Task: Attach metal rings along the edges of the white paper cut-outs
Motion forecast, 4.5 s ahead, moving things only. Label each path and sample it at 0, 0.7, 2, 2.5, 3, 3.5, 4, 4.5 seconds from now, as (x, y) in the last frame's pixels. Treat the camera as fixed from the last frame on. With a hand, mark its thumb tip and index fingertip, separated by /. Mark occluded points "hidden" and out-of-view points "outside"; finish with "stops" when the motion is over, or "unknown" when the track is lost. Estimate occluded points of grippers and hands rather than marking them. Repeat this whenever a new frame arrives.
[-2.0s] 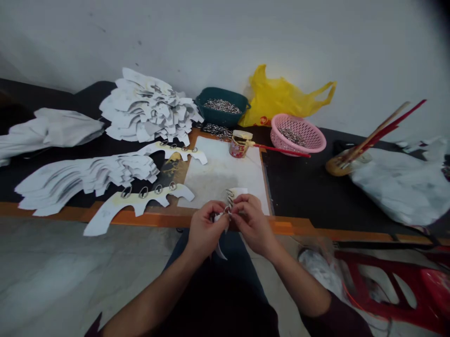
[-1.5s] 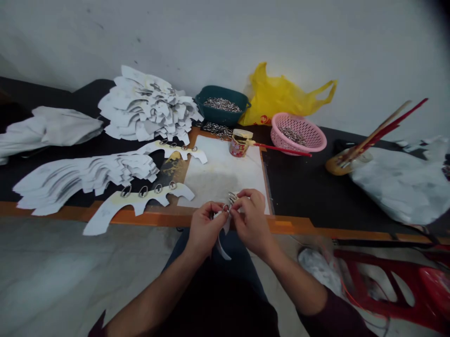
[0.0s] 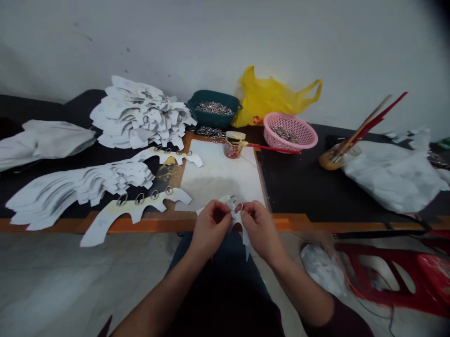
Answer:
white paper cut-out with metal rings: (235, 215) (235, 218) (231, 219) (228, 218) (230, 216) (229, 204) stops
left hand: (233, 213)/(229, 213) (237, 213)/(234, 217) (226, 214)/(228, 216) (224, 212)/(220, 195) (231, 205)/(232, 187) (223, 200)/(227, 191) (225, 193)/(230, 182) (224, 204)/(233, 199)
right hand: (240, 212)/(243, 216) (240, 216)/(243, 219) (240, 220)/(243, 225) (242, 220)/(245, 225) (245, 203)/(245, 207) (236, 197)/(231, 196) (234, 205)/(230, 204) (234, 203)/(231, 204)

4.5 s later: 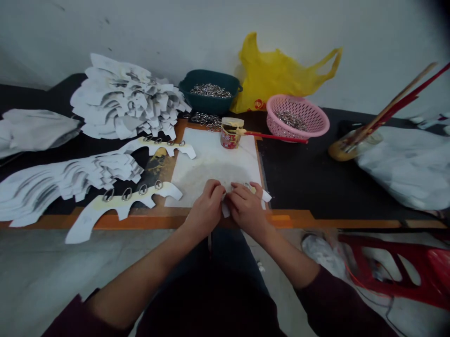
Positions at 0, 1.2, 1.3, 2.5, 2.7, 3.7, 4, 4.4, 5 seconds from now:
white paper cut-out with metal rings: (226, 201) (226, 203) (227, 203) (226, 204) (225, 205) (218, 204) (210, 195) (214, 211) (214, 207)
left hand: (218, 200)/(227, 194) (219, 202)/(227, 203) (219, 201)/(227, 204) (224, 203)/(225, 203) (224, 203)/(226, 202) (202, 229)/(187, 218) (199, 210)/(195, 203) (220, 207)/(219, 203) unknown
right hand: (230, 199)/(226, 200) (234, 198)/(228, 203) (233, 198)/(227, 202) (236, 204)/(229, 204) (236, 206)/(227, 206) (228, 203)/(235, 196) (229, 206)/(239, 198) (227, 213)/(233, 211) (228, 210)/(230, 207)

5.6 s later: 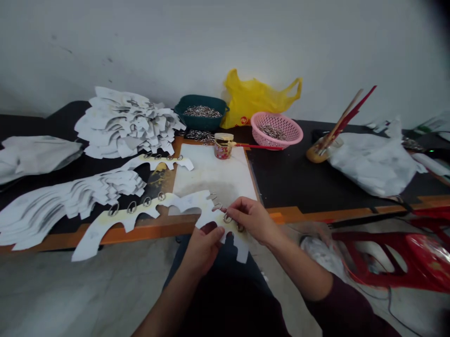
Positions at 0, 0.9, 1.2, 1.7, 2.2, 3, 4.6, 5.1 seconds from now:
white paper cut-out with metal rings: (217, 215) (207, 211) (204, 212) (215, 206) (222, 214) (221, 225) (218, 227) (216, 227)
left hand: (224, 224)/(218, 205) (220, 216)/(215, 206) (218, 216)/(210, 205) (225, 236)/(225, 223) (238, 197)/(233, 200) (226, 212)/(219, 214) (218, 218)/(216, 220) (216, 220)/(213, 223)
right hand: (226, 210)/(230, 214) (224, 212)/(222, 210) (227, 212)/(219, 212) (237, 203)/(234, 206) (239, 199)/(234, 199) (233, 216)/(230, 215) (224, 221)/(222, 206) (221, 222)/(219, 219)

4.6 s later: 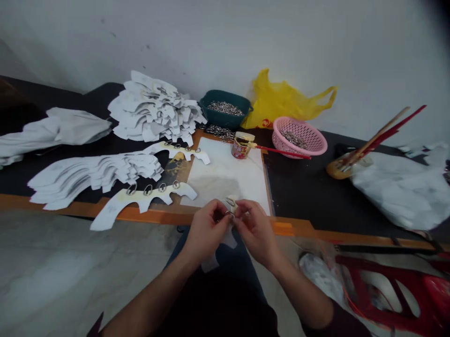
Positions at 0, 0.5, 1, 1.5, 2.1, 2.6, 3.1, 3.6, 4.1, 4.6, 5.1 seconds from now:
white paper cut-out with metal rings: (229, 225) (227, 225) (228, 227) (226, 231) (226, 237) (246, 210) (241, 206) (242, 209) (244, 212) (246, 214) (241, 213)
left hand: (231, 216)/(228, 218) (228, 217)/(224, 220) (228, 220)/(226, 223) (224, 222)/(221, 228) (228, 229)/(224, 230) (248, 205)/(252, 197) (243, 213)/(242, 217) (245, 218)/(240, 222) (248, 219)/(246, 220) (245, 220)/(246, 223) (243, 218)/(243, 221)
right hand: (236, 220)/(236, 205) (233, 221)/(232, 217) (237, 221)/(233, 224) (235, 221)/(229, 221) (236, 226)/(233, 209) (255, 206)/(256, 208) (250, 215)/(252, 216) (253, 218)/(259, 221) (252, 223)/(257, 226) (260, 226)/(265, 230) (257, 226)/(263, 230)

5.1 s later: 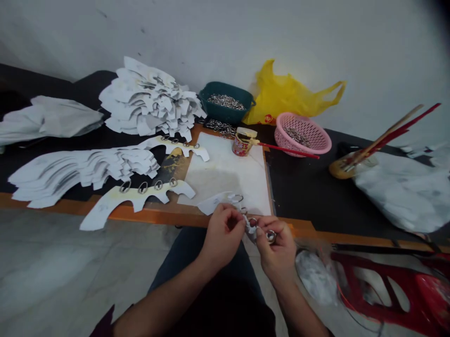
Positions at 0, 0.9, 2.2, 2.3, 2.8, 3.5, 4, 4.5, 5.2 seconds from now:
white paper cut-out with metal rings: (242, 214) (245, 216) (233, 204) (234, 204) (229, 199) (231, 199) (229, 200) (230, 201) (233, 200)
left hand: (244, 220)/(244, 223) (242, 211)/(259, 200) (236, 193)/(236, 180) (236, 194)/(239, 181) (237, 199)/(246, 194) (241, 205)/(246, 198) (241, 199)/(243, 199) (240, 200)/(243, 200) (236, 203)/(242, 206)
right hand: (260, 229)/(265, 234) (257, 216)/(264, 219) (250, 202)/(242, 202) (248, 203)/(242, 202) (248, 203)/(243, 202) (247, 200)/(243, 201) (247, 200)/(243, 200) (248, 199)/(244, 200) (250, 200)/(245, 204)

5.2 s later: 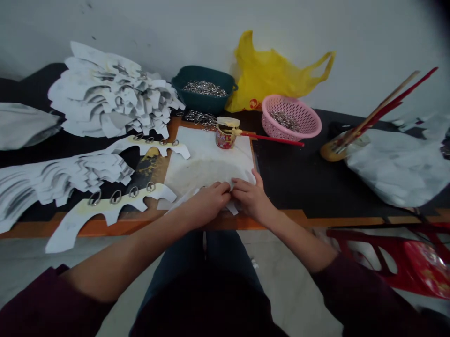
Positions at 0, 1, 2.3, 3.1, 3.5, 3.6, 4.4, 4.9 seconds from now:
white paper cut-out with metal rings: (218, 198) (222, 200) (221, 201) (215, 201) (205, 214) (203, 215) (201, 217) (204, 213)
left hand: (221, 202)/(228, 204) (226, 205)/(226, 206) (224, 206)/(227, 203) (216, 220)/(220, 209) (211, 232)/(212, 216) (213, 224)/(214, 208) (213, 220)/(208, 210) (210, 221)/(209, 215)
right hand: (237, 197)/(232, 201) (243, 202)/(233, 205) (243, 203)/(232, 201) (231, 205)/(223, 194) (221, 225)/(220, 204) (220, 229)/(219, 207) (222, 229)/(219, 209) (222, 220)/(222, 203)

